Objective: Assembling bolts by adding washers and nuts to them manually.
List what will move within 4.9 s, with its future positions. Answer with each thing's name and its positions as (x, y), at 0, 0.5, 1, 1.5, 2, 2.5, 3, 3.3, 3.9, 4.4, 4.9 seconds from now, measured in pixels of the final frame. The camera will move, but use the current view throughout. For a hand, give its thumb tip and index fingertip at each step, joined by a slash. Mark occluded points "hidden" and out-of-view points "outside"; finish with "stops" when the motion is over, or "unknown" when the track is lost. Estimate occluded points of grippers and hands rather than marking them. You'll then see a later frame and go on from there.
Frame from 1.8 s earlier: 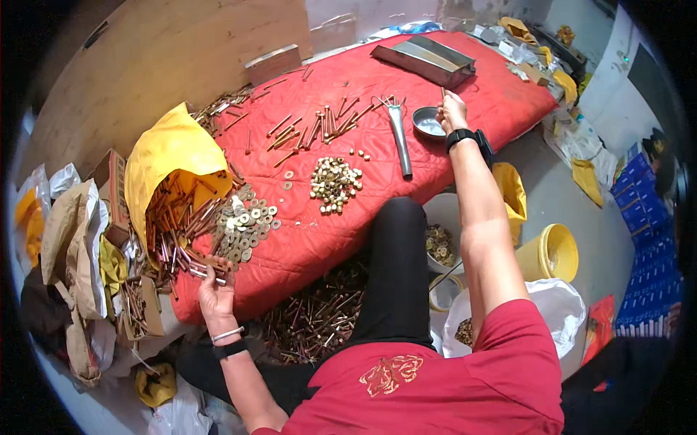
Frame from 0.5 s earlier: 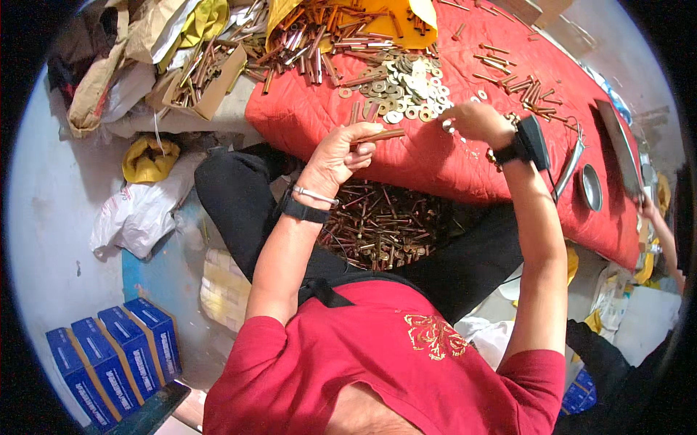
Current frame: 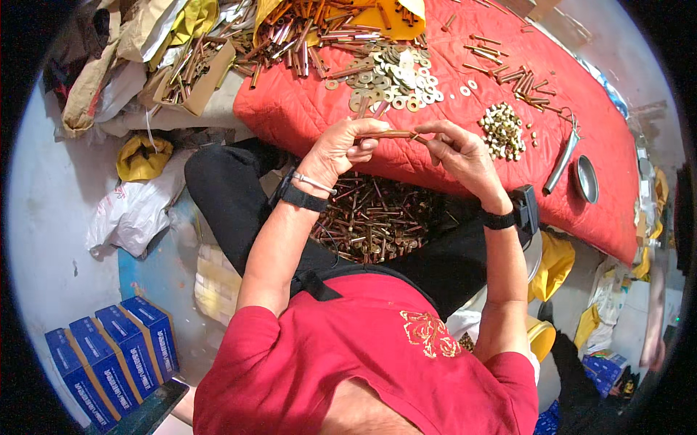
bunch of copper-colored sleeves: (371, 111) (371, 95) (399, 113) (373, 105) (376, 121) (383, 126) (378, 125) (377, 123) (381, 126) (381, 125) (385, 134)
copper-colored sleeve: (386, 135) (399, 118) (415, 137) (385, 125) (395, 144) (396, 153) (392, 150) (391, 148) (393, 152) (393, 150) (401, 161)
long bolt: (419, 137) (417, 133) (416, 147) (378, 138) (389, 148) (390, 155) (387, 154) (386, 150) (387, 155) (388, 152) (395, 164)
flat metal washer: (433, 127) (425, 138) (416, 151) (372, 151) hidden hidden hidden hidden hidden hidden hidden
small brass nut: hidden hidden hidden hidden (423, 127) (421, 141) (421, 135) (420, 132) (417, 141) (416, 139) (425, 154)
left hand: (381, 124)/(382, 130) (373, 99)/(391, 106) (409, 108)/(418, 118) (383, 111)/(393, 117) (393, 133)/(393, 141) (398, 141)/(398, 146) (394, 138)/(396, 146) (393, 136)/(395, 144) (397, 138)/(400, 145) (397, 137)/(400, 145) (400, 142)/(403, 154)
right hand: (430, 144)/(420, 132) (421, 135)/(416, 129) (461, 83)/(456, 79) (483, 96)/(485, 94) (426, 128)/(420, 117) (425, 133)/(429, 138) (428, 125)/(432, 135) (422, 130)/(426, 133) (423, 125)/(418, 107) (420, 126)/(424, 98) (438, 104)/(433, 97)

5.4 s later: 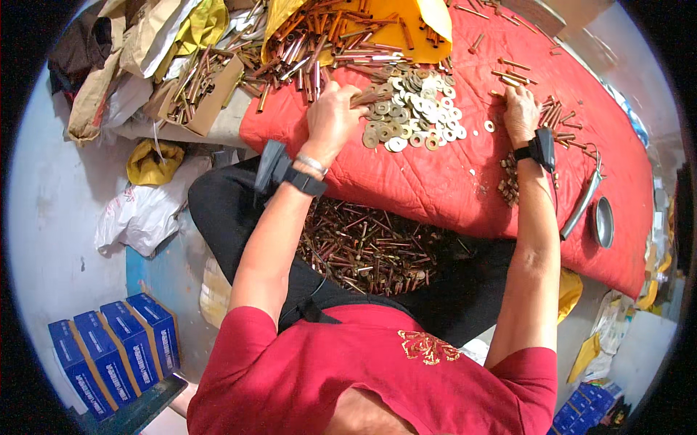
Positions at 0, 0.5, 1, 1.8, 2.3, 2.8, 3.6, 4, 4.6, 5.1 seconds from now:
bunch of copper-colored sleeves: (365, 98) (337, 114) (341, 144) (352, 145) (372, 148) (377, 139) (390, 168) stops
brass-colored sleeve: hidden (361, 115) (363, 145) (371, 142) (396, 148) (395, 142) (408, 192) (407, 194) (412, 195) (406, 195)
long bolt: (498, 95) (446, 146) (432, 160) (425, 166) (415, 163) (391, 153) (402, 196) stops
flat metal washer: hidden (428, 142) (421, 155) (421, 163) (419, 165) (382, 170) hidden hidden hidden hidden
small brass nut: hidden hidden hidden hidden hidden (504, 149) (445, 174) (447, 173) (445, 178) (435, 179)
left hand: (362, 102)/(355, 90) (354, 119)/(365, 115) (360, 145)/(363, 146) (378, 144)/(375, 143) (405, 151)/(402, 154) (385, 145)/(400, 151) (408, 181)/(411, 195) (409, 189)/(407, 193) (411, 185)/(411, 192) (411, 183)/(406, 195)
right hand: (511, 98)/(508, 90) (460, 152)/(455, 137) (443, 165)/(438, 160) (429, 174)/(426, 158) (427, 170)/(426, 158) (506, 153)/(508, 149) (452, 171)/(448, 163) (450, 167)/(445, 172) (448, 170)/(444, 138) (441, 169)/(440, 141)

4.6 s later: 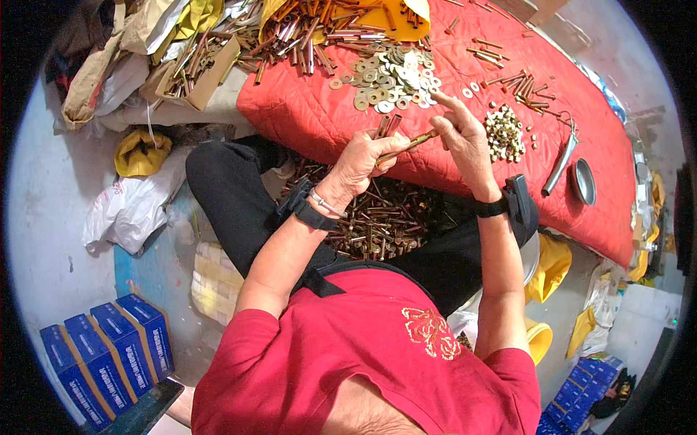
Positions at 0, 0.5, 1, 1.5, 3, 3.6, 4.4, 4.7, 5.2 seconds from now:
bunch of copper-colored sleeves: (388, 126) (387, 125) (378, 123) (379, 125) (338, 89) (377, 107) (373, 99) (417, 120) (392, 90)
copper-colored sleeve: hidden hidden hidden hidden (358, 97) (388, 127) (401, 105) (431, 124) (412, 93)
long bolt: hidden hidden hidden hidden (434, 124) (436, 120) (424, 123) (422, 111) (420, 94)
flat metal washer: hidden hidden hidden hidden (431, 123) (445, 125) (432, 109) (427, 104) (420, 95)
small brass nut: (433, 133) (424, 136) (417, 134) (423, 137) hidden hidden hidden hidden hidden
left hand: (404, 138)/(403, 145) (403, 137)/(399, 148) (394, 135)/(391, 143) (390, 134)/(394, 143) (352, 90)/(357, 89) (386, 116)/(398, 123) (385, 93)/(400, 101) (428, 121)/(431, 122) (398, 82)/(403, 82)
right hand: (435, 126)/(430, 98) (429, 127)/(427, 103) (424, 124)/(423, 106) (430, 120)/(420, 103) (442, 120)/(444, 122) (442, 125)/(437, 115) (430, 125)/(424, 122) (466, 81)/(451, 72) (493, 102)/(494, 98)

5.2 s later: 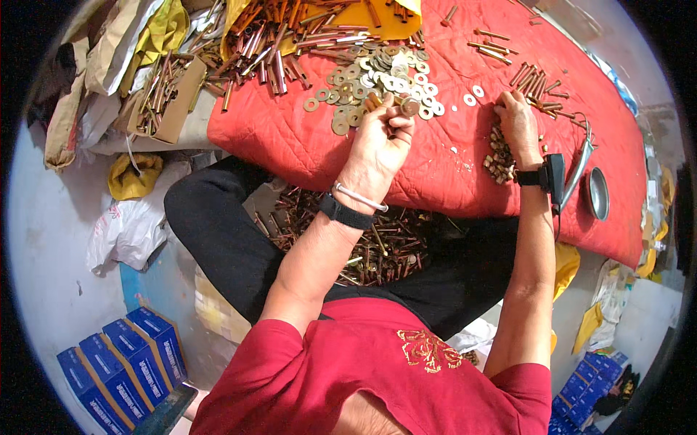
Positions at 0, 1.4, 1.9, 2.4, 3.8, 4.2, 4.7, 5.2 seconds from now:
bunch of copper-colored sleeves: (376, 103) (381, 147) (387, 149) (387, 149) (378, 144) (381, 137) (361, 131) (273, 64)
copper-colored sleeve: (401, 105) (396, 181) (396, 184) (397, 182) (385, 176) (388, 169) (392, 218) hidden
long bolt: (409, 107) (387, 186) (387, 190) (389, 186) (379, 180) (382, 173) (390, 227) hidden
flat metal washer: (409, 108) (359, 206) (363, 207) (364, 203) (357, 194) (360, 187) (386, 249) hidden
small brass nut: (498, 104) (443, 151) (436, 158) (432, 161) (416, 158) (418, 157) (400, 188) hidden
left hand: (382, 93)/(388, 93) (397, 166)/(406, 185) (404, 170)/(409, 185) (402, 170)/(406, 183) (390, 160)/(399, 177) (394, 155)/(400, 168) (373, 149)/(374, 147) (296, 69)/(277, 78)
right hand: (498, 106)/(499, 101) (445, 158)/(444, 151) (443, 155)/(442, 161) (433, 147)/(428, 117) (428, 141)/(419, 119) (421, 144)/(413, 119) (433, 134)/(417, 126) (528, 100)/(527, 95)

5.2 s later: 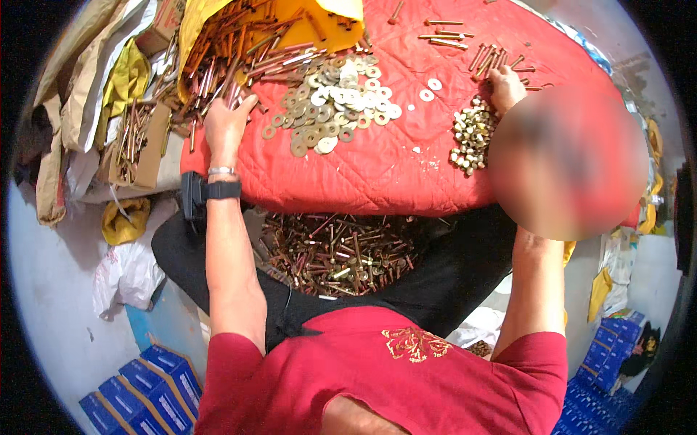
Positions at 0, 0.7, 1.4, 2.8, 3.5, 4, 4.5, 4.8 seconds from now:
bunch of copper-colored sleeves: (232, 96) (273, 123) (290, 154) (307, 150) (340, 113) (367, 126) (372, 136) (335, 126)
copper-colored sleeve: hidden (288, 123) (314, 144) (337, 139) (370, 113) (381, 117) (388, 123) (364, 136)
long bolt: (490, 74) (409, 78) (400, 127) (369, 154) hidden hidden hidden (361, 155)
flat metal washer: hidden hidden (397, 121) hidden hidden hidden hidden (360, 165)
left hand: (254, 97)/(239, 108) (273, 111)/(295, 112) (305, 142)/(311, 133) (311, 126)/(330, 130) (368, 106)/(368, 110) (385, 134)/(379, 124) (379, 138)/(380, 132) (362, 130)/(372, 130)
right hand: (495, 82)/(492, 77) (419, 86)/(418, 78) (412, 126)/(415, 125) (369, 155)/(361, 144) (385, 98)/(373, 94) (385, 137)/(378, 111) (387, 142)/(387, 122) (467, 116)/(460, 109)

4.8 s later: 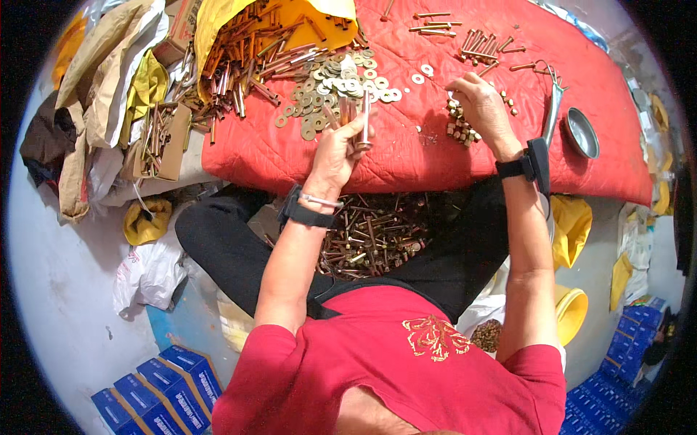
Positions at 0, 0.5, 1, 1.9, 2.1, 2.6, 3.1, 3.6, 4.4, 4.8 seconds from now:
bunch of copper-colored sleeves: (339, 113) (323, 142) (326, 152) (343, 151) (348, 152) (346, 149) (349, 145) (337, 144) (327, 123) (381, 108)
copper-colored sleeve: (365, 120) (350, 152) (351, 167) (363, 170) (367, 173) (365, 172) (366, 170) (351, 167) hidden hidden
long bolt: (364, 137) (345, 162) (347, 173) (360, 174) (364, 176) (361, 176) (362, 174) (346, 171) hidden hidden
flat metal washer: (364, 146) (337, 185) (334, 198) hidden hidden hidden (344, 192) (334, 189) hidden hidden
small brass nut: (451, 94) (411, 96) (372, 135) (386, 145) (391, 150) (387, 151) (389, 149) (370, 146) hidden hidden
left hand: (362, 114)/(372, 114) (341, 143)/(359, 151) (347, 156)/(362, 166) (364, 161)/(369, 174) (368, 164)/(373, 176) (368, 161)/(373, 174) (368, 158)/(374, 172) (353, 150)/(364, 163) (343, 128)/(344, 126) (368, 115)/(372, 109)
right hand: (458, 95)/(451, 89) (411, 103)/(408, 94) (380, 140)/(364, 127) (386, 134)/(374, 117) (386, 136)/(372, 115) (383, 136)/(376, 110) (381, 132)/(374, 111) (378, 125)/(367, 106) (477, 56)/(469, 42) (473, 47)/(469, 39)

